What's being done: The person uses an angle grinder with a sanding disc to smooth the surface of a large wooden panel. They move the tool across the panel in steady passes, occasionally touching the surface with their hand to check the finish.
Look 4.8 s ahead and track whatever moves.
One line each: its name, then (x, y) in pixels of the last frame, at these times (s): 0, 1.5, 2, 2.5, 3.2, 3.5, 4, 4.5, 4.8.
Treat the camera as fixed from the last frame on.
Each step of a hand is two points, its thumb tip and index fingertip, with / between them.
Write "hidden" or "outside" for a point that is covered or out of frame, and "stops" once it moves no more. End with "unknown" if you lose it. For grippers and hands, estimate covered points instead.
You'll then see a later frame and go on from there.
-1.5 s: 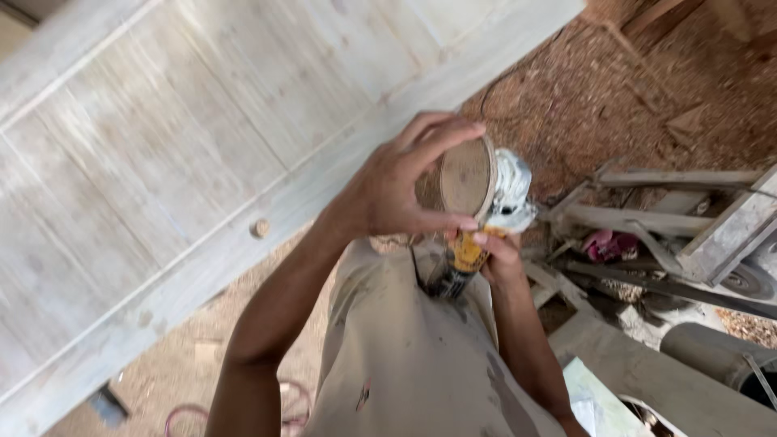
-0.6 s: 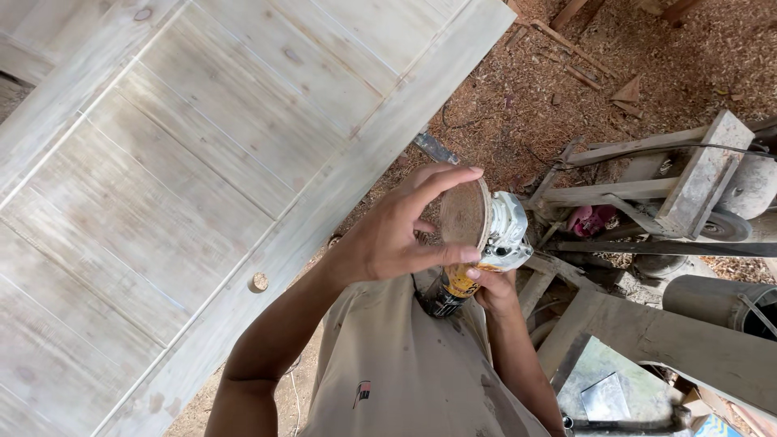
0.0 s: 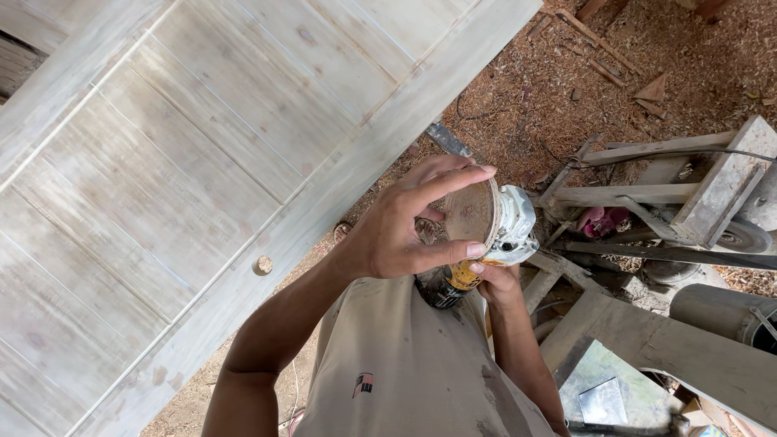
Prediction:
yellow and black angle grinder: (482, 255) (466, 247) (468, 251) (469, 248) (462, 248) (458, 250) (459, 252) (458, 249) (462, 246)
worn round sandpaper disc: (470, 212) (449, 202) (442, 216) (455, 210) (444, 206) (437, 206) (450, 202) (447, 201) (456, 190)
left hand: (474, 253)/(487, 172) (445, 229)/(461, 164) (444, 238)/(455, 174) (463, 239)/(474, 183) (443, 224)/(450, 167) (438, 230)/(447, 163) (452, 232)/(457, 163) (456, 224)/(446, 178) (461, 215)/(455, 211)
right hand: (473, 264)/(484, 204) (462, 261)/(473, 215) (459, 263)/(471, 212) (464, 259)/(478, 213) (453, 261)/(461, 215) (450, 261)/(462, 211) (457, 258)/(468, 207) (456, 258)/(466, 209) (459, 253)/(470, 200)

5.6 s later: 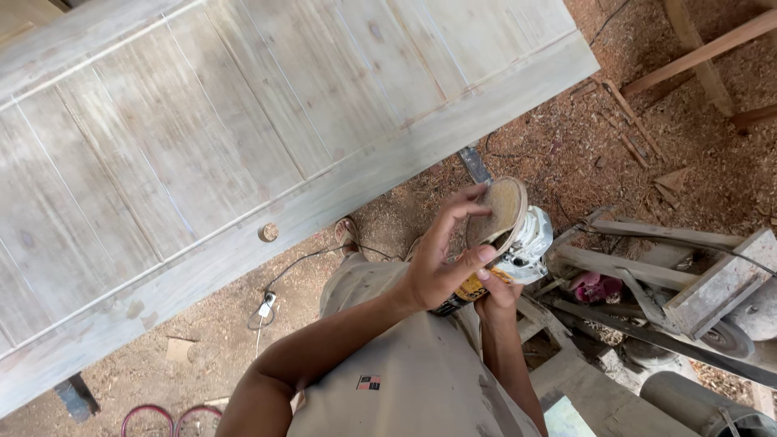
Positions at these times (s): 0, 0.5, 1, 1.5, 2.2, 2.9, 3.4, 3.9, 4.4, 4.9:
yellow and black angle grinder: (492, 267) (497, 276) (496, 281) (501, 292) (546, 320) (553, 316) (575, 294) (499, 260) (438, 184) (409, 156)
worn round sandpaper disc: (497, 212) (510, 225) (519, 227) (508, 226) (387, 214) (437, 198) (490, 182) hidden hidden hidden
left hand: (489, 251)/(486, 210) (499, 273)/(483, 243) (511, 258)/(494, 238) (495, 204)/(487, 201) (387, 195)/(383, 198) (570, 335)/(570, 258) (539, 338)/(543, 281) (429, 334)/(462, 268) (425, 274)/(425, 225) (390, 161)/(412, 168)
right hand: (482, 272)/(500, 234) (497, 285)/(495, 240) (501, 289)/(481, 243) (514, 302)/(488, 256) (575, 331)/(542, 251) (558, 307)/(529, 241) (575, 286)/(556, 251) (515, 270)/(497, 236) (410, 181)/(414, 157) (395, 172)/(401, 136)

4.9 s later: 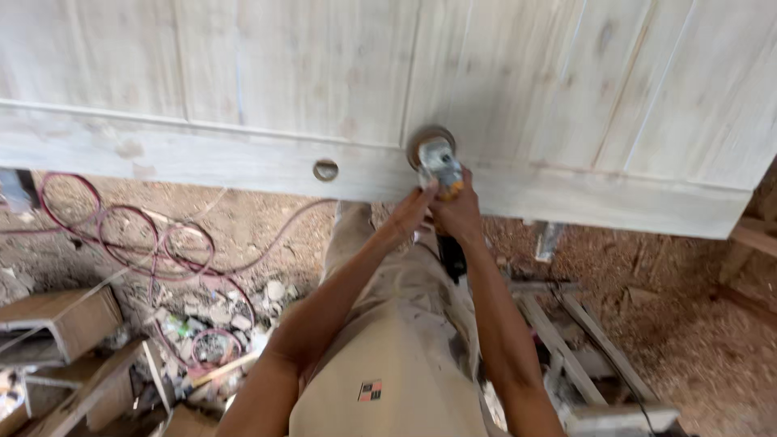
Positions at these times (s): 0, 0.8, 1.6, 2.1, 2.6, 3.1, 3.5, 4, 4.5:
yellow and black angle grinder: (447, 185) (441, 169) (406, 155) (318, 150) (255, 131) (221, 117) (245, 107) (217, 90) (187, 77)
left hand: (429, 179)/(433, 189) (432, 163)/(428, 172) (391, 152)/(393, 160) (291, 151)/(322, 159) (226, 135)/(263, 137) (178, 123)/(230, 127) (212, 111)/(264, 126) (184, 92)/(237, 107) (169, 83)/(220, 99)
right hand: (426, 193)/(452, 161) (428, 176)/(449, 148) (392, 156)/(409, 137) (303, 162)/(322, 127) (249, 142)/(251, 107) (224, 125)/(232, 98) (237, 108)/(248, 94) (209, 97)/(216, 75) (179, 90)/(176, 55)

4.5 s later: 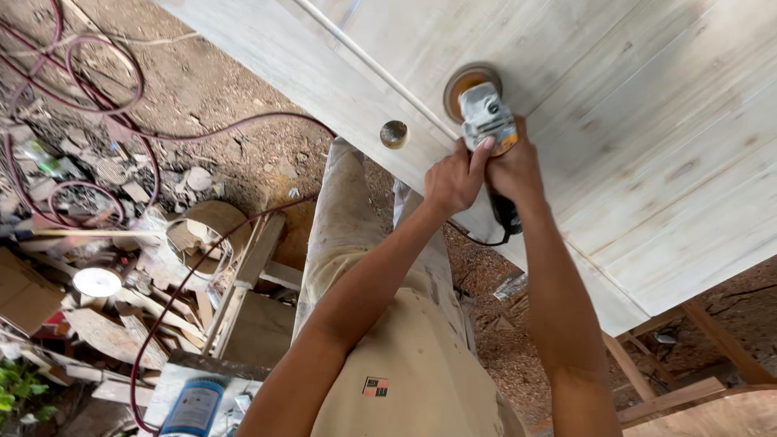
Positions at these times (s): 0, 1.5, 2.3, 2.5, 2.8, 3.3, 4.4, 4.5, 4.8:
yellow and black angle grinder: (493, 141) (465, 148) (562, 93) (591, 81) (510, 114) outside outside outside (677, 21)
left hand: (488, 139)/(467, 152) (451, 155)/(446, 166) (559, 93)/(532, 115) (592, 68)/(559, 91) (509, 125)/(498, 133) outside outside outside outside
right hand: (480, 142)/(506, 118) (450, 164)/(472, 123) (545, 105)/(572, 73) (569, 84)/(588, 52) (496, 134)/(518, 90) outside outside outside (643, 30)/outside

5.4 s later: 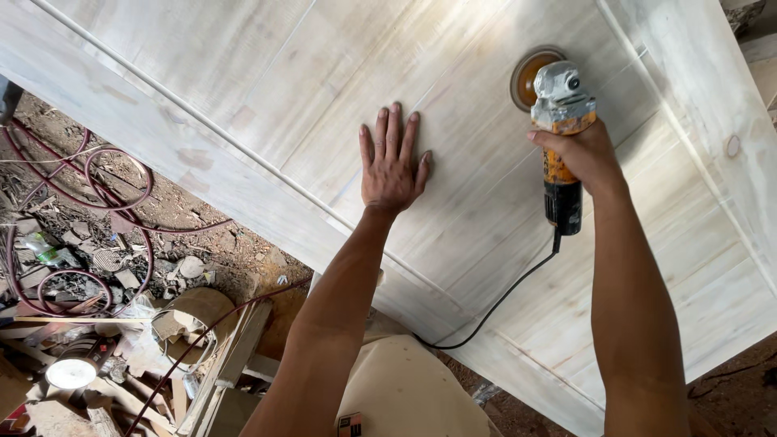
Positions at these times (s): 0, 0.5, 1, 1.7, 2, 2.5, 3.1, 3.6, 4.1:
yellow and black angle grinder: (563, 134) (435, 294) (493, 393) (475, 350) (470, 302) (429, 237) (419, 239) (385, 225) (358, 237)
left hand: (429, 148)/(414, 106) (397, 171)/(389, 140) (442, 265)/(429, 233) (468, 345)/(454, 341) (475, 304)/(449, 286) (433, 227)/(410, 233) (429, 235)/(400, 238) (386, 230)/(359, 243) (362, 235)/(327, 242)
right hand: (535, 133)/(544, 118) (416, 296)/(445, 281) (487, 386)/(493, 383) (469, 347)/(474, 339) (462, 296)/(460, 291) (421, 227)/(420, 220) (410, 235)/(415, 230) (368, 225)/(392, 219) (346, 235)/(364, 230)

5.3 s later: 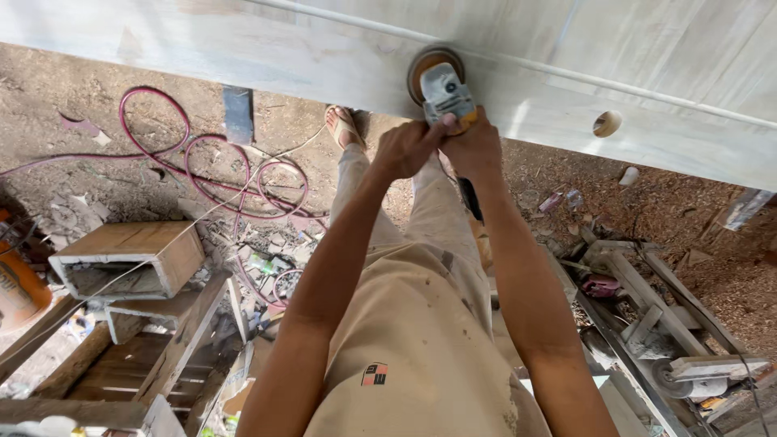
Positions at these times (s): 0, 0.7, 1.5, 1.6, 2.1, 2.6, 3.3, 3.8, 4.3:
yellow and black angle grinder: (454, 124) (498, 141) (290, 82) (310, 78) (466, 97) (388, 61) (514, 113) (534, 118) (511, 123)
left hand: (445, 121)/(430, 157) (494, 148)/(483, 166) (264, 77)/(302, 110) (284, 77)/(317, 109) (465, 82)/(439, 126) (373, 61)/(389, 90) (517, 102)/(491, 136) (536, 107)/(513, 140) (515, 120)/(490, 153)
right hand: (434, 134)/(462, 117) (485, 154)/(503, 139) (281, 103)/(313, 76) (296, 102)/(330, 78) (453, 94)/(469, 90) (374, 76)/(408, 65) (498, 110)/(515, 107) (516, 124)/(537, 121) (499, 128)/(517, 125)

